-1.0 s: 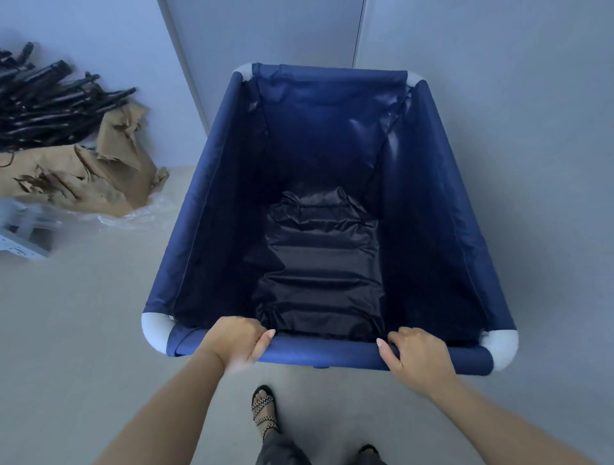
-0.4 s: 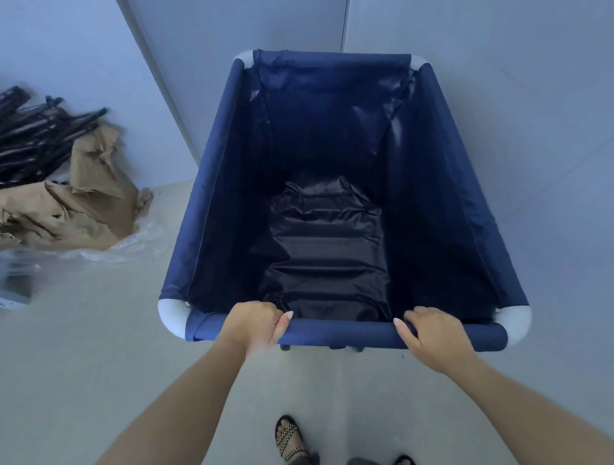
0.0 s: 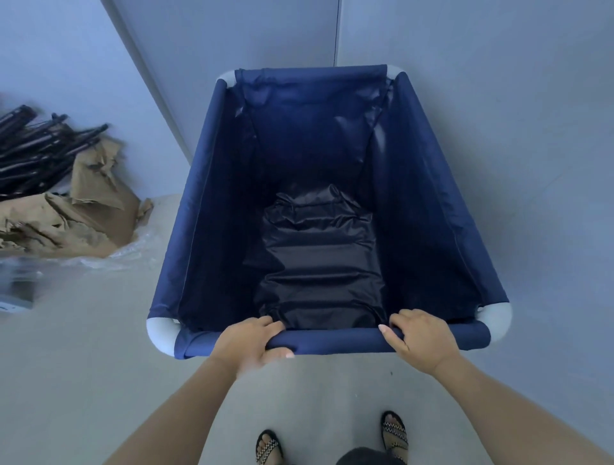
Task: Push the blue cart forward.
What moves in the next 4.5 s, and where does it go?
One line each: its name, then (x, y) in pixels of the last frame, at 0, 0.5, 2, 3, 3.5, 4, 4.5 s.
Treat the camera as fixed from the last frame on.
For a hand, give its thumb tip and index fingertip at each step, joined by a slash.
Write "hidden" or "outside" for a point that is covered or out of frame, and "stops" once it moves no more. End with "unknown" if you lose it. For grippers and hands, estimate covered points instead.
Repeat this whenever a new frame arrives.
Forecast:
blue fabric cart: (321, 211) (383, 224) (532, 429) (513, 436) (514, 438) (563, 462) (549, 453)
left hand: (292, 348)/(280, 333) (397, 368)/(374, 354) outside outside outside outside outside
right hand: (382, 325)/(398, 336) (474, 327)/(489, 332) outside outside outside outside outside

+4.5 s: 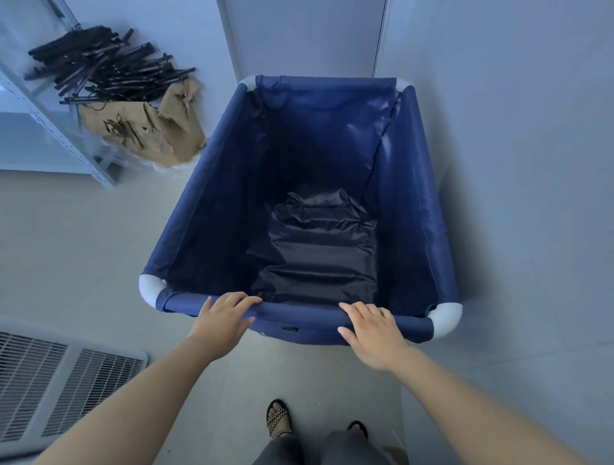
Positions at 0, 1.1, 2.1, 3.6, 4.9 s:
blue fabric cart: (315, 206) (297, 211) (295, 211) (301, 202) (305, 204)
left hand: (251, 314)/(257, 295) (243, 307)/(247, 298) (244, 305)/(249, 294) (257, 304)/(252, 300) (259, 303)/(252, 304)
right hand: (341, 326)/(342, 302) (338, 317)/(342, 308) (338, 315)/(344, 307) (296, 301)/(311, 305) (305, 301)/(316, 313)

